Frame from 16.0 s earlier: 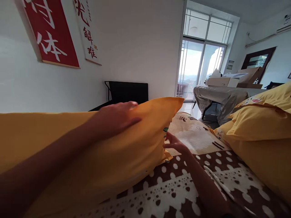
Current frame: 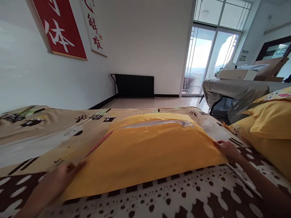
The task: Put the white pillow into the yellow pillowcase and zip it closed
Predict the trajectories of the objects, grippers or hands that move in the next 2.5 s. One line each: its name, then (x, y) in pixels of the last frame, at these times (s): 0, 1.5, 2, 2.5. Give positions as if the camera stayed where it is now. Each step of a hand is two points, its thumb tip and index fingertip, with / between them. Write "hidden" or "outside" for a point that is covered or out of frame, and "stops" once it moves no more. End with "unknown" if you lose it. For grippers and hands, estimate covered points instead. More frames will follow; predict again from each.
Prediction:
yellow pillowcase: (148, 151) (152, 146) (148, 172) (154, 173)
white pillow: (148, 124) (152, 122) (148, 136) (153, 138)
left hand: (85, 161)/(77, 170) (101, 153)/(105, 147) unknown
right hand: (213, 142)/(216, 145) (200, 137)/(199, 143) (224, 150)/(224, 154) (204, 141)/(201, 130)

